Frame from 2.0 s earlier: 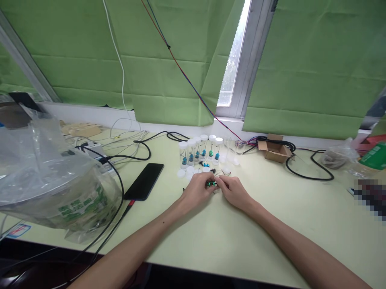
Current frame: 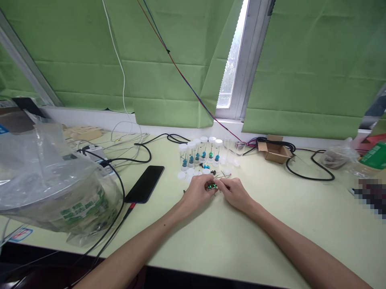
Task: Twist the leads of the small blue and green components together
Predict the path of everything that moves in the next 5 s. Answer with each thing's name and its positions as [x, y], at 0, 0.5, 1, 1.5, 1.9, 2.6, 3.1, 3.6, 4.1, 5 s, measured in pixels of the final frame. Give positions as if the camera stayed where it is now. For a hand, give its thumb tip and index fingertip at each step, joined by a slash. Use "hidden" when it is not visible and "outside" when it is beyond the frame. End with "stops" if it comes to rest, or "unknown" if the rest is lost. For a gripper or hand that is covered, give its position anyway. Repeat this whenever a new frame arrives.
right hand: [216, 180]/[225, 193] [216, 184]/[216, 184] [215, 181]/[224, 194] [215, 185]/[215, 184] [215, 183]/[226, 193] [216, 183]/[223, 194] [215, 184]/[215, 186] [215, 182]/[224, 195] stops

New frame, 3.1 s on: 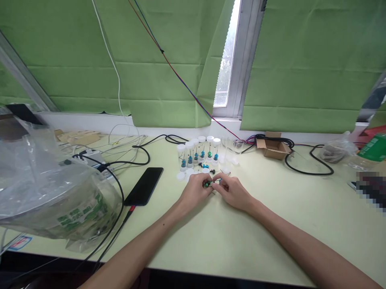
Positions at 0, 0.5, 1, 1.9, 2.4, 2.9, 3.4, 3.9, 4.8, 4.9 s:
right hand: [214, 184]/[214, 185] [214, 181]/[223, 194] [215, 185]/[221, 192] [215, 185]/[222, 193] [214, 182]/[218, 191] [215, 184]/[221, 193] [213, 184]/[215, 185] [214, 185]/[215, 189] [215, 181]/[217, 183] [216, 179]/[218, 184]

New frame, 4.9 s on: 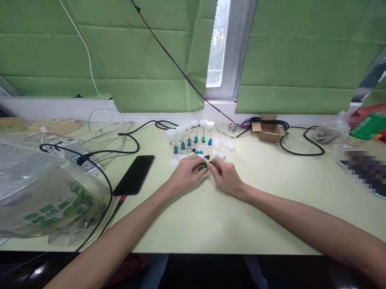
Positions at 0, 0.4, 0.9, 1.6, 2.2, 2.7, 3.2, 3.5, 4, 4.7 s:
right hand: [209, 165]/[212, 170] [210, 162]/[217, 174] [210, 163]/[212, 165] [212, 160]/[219, 173] [212, 160]/[216, 171] [213, 160]/[213, 169] [211, 163]/[211, 168] [212, 162]/[218, 173] stops

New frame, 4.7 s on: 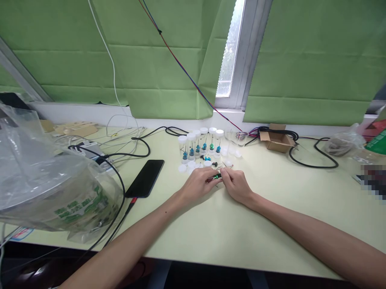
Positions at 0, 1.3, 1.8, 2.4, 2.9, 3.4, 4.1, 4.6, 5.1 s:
green component with metal stem: [217, 177] [224, 166] [215, 171] [215, 179] [217, 182] [216, 181] [215, 181] [213, 183] [213, 186]
clear plastic tube: [235, 153] [235, 153] [235, 153] [235, 153] [235, 153] [235, 153] [235, 153] [235, 153] [247, 156]
left hand: [222, 179]/[220, 181] [219, 165]/[218, 165] [216, 163]/[216, 167] [218, 171]/[220, 177] [218, 175]/[222, 180] [208, 166]/[211, 167] [227, 157]/[224, 151] [238, 161]/[231, 151] [240, 164]/[237, 158]
right hand: [222, 169]/[228, 182] [230, 160]/[230, 176] [224, 164]/[224, 178] [221, 168]/[218, 169] [218, 170]/[219, 170] [218, 171]/[219, 173] [218, 173]/[222, 180] [221, 171]/[229, 181] [221, 171]/[230, 182]

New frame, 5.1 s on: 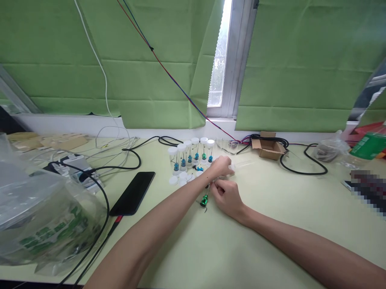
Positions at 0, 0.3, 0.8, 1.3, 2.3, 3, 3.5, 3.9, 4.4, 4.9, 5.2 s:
green component with metal stem: [204, 200] [205, 201] [205, 202] [208, 198] [221, 171] [227, 161] [223, 166] [217, 170] [210, 174] [209, 176] [208, 178]
clear plastic tube: [239, 166] [240, 170] [242, 164] [207, 182] [209, 177] [210, 180] [210, 181] [208, 184] [208, 178] stops
left hand: [233, 175]/[231, 168] [230, 179]/[230, 169] [242, 171]/[240, 164] [210, 186]/[207, 176] [206, 191]/[202, 186] [206, 193]/[201, 189] [207, 192]/[203, 188] [206, 194]/[206, 188] [208, 188]/[207, 183] [208, 190]/[207, 184] [209, 190]/[208, 186]
right hand: [213, 184]/[222, 195] [213, 185]/[221, 196] [214, 186]/[218, 195] [214, 184]/[213, 193] [225, 154]/[224, 164] [236, 143]/[237, 153] [231, 146]/[234, 154] [227, 149]/[231, 152] [222, 156]/[223, 158] [220, 157]/[223, 159] [219, 159]/[222, 162]

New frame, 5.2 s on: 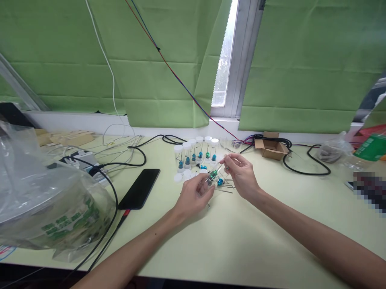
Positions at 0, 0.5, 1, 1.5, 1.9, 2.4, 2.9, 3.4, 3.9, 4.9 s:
green component with metal stem: [213, 174] [218, 182] [211, 176] [211, 178] [212, 179] [212, 180] [209, 177] [208, 175] [208, 176] [205, 179]
clear plastic tube: [212, 177] [217, 183] [210, 178] [210, 179] [211, 179] [212, 180] [210, 176] [209, 175] [208, 177] [208, 178]
left hand: [214, 187]/[212, 183] [217, 190]/[216, 185] [214, 184]/[211, 181] [215, 185]/[213, 181] [216, 186]/[213, 182] [216, 187]/[213, 183] [213, 184]/[211, 179] [209, 181]/[207, 175] [206, 183]/[207, 176] [205, 184]/[207, 175]
right hand: [224, 157]/[227, 159] [225, 158]/[227, 161] [224, 156]/[229, 159] [222, 159]/[230, 157] [223, 161]/[233, 159] [222, 164]/[234, 162] [220, 161]/[227, 160] [219, 159]/[223, 162] [218, 164]/[222, 169] [224, 166]/[219, 175]

